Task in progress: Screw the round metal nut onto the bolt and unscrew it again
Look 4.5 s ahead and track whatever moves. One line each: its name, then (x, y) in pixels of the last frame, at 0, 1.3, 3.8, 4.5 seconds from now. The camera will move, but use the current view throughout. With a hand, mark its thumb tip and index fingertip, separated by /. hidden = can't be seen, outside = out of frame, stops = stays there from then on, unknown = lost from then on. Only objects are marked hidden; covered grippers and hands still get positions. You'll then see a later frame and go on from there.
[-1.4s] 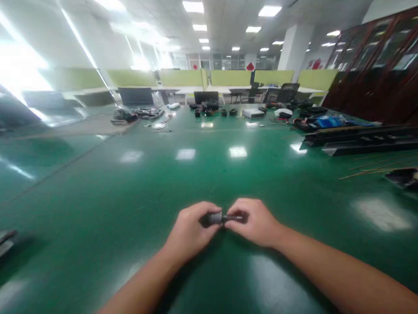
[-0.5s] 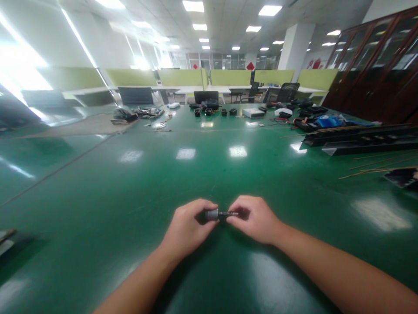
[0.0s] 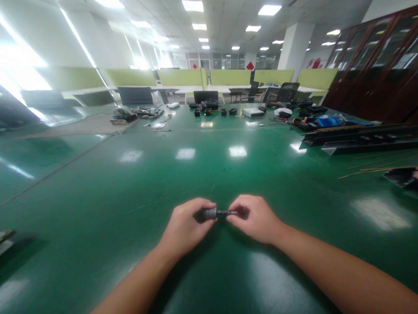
bolt with silver ring-shaped head: (214, 214) (211, 212) outside outside
left hand: (211, 218)/(214, 209) (207, 214)/(211, 206) (137, 248)/(136, 237) (222, 226)/(236, 218)
right hand: (230, 217)/(230, 216) (231, 219)/(231, 217) (223, 227)/(226, 225) (222, 228)/(233, 226)

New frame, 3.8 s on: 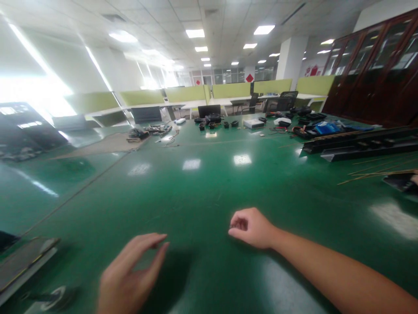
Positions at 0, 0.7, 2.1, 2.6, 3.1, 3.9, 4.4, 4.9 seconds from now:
bolt with silver ring-shaped head: (52, 299) (52, 299) (52, 299) (129, 243) (169, 214) (220, 216) (224, 216) (221, 217)
left hand: (161, 250)/(160, 240) (229, 232)/(241, 224) unknown
right hand: (230, 232)/(233, 231) (229, 233)/(239, 232) (231, 243)/(233, 238) (230, 246)/(233, 239) (231, 241)/(233, 237) unknown

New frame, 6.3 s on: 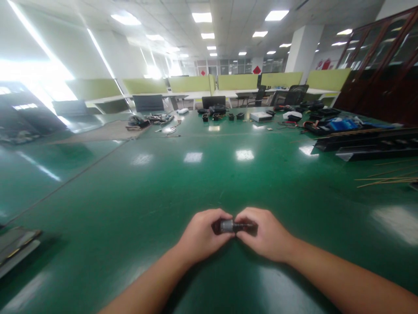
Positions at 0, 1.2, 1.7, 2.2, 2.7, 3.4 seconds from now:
bolt with silver ring-shaped head: (230, 227) (228, 227) (227, 228) (226, 226) (224, 224) (223, 222)
left hand: (231, 234)/(232, 224) (230, 234)/(231, 223) (227, 234)/(230, 224) (226, 233)/(228, 223) (224, 230)/(226, 221) (222, 228)/(224, 220)

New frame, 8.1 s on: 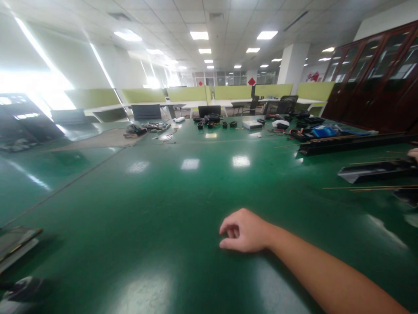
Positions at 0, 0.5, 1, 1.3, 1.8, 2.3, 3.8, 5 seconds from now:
bolt with silver ring-shaped head: (22, 287) (87, 251) (127, 229) (211, 208) (215, 210) stops
right hand: (221, 248)/(221, 238) (221, 248)/(221, 239) (222, 245)/(223, 237) (225, 231)/(229, 229) (229, 226)/(232, 227) (229, 226)/(229, 226) (231, 222)/(225, 213) (230, 221)/(226, 217)

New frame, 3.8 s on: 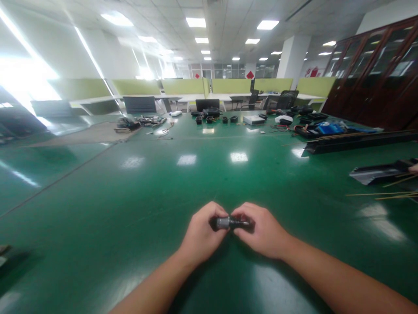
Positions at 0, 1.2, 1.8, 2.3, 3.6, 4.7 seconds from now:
bolt with silver ring-shaped head: (227, 222) (228, 225) (228, 225) (227, 225) (224, 221) (220, 217)
left hand: (227, 225)/(226, 222) (230, 229)/(228, 223) (228, 230)/(228, 224) (229, 228)/(227, 222) (225, 225)/(225, 218) (220, 220)/(220, 214)
right hand: (239, 231)/(233, 222) (238, 230)/(234, 226) (236, 231)/(234, 228) (235, 229)/(232, 227) (238, 225)/(238, 224) (240, 221)/(240, 220)

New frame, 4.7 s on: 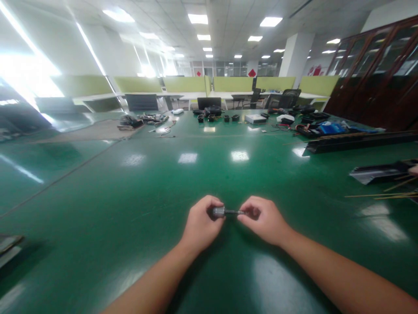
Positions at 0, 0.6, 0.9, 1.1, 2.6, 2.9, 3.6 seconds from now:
bolt with silver ring-shaped head: (222, 212) (221, 211) (219, 207) (216, 202) (178, 211) (150, 228) outside
left hand: (222, 216)/(222, 210) (220, 214)/(221, 209) (221, 211)/(218, 205) (223, 209)/(215, 202) (183, 224)/(179, 206) unknown
right hand: (241, 216)/(241, 216) (241, 216)/(242, 216) (240, 218)/(241, 217) (240, 215)/(241, 215) (245, 204)/(254, 221) (237, 214)/(250, 226) (235, 221)/(242, 228)

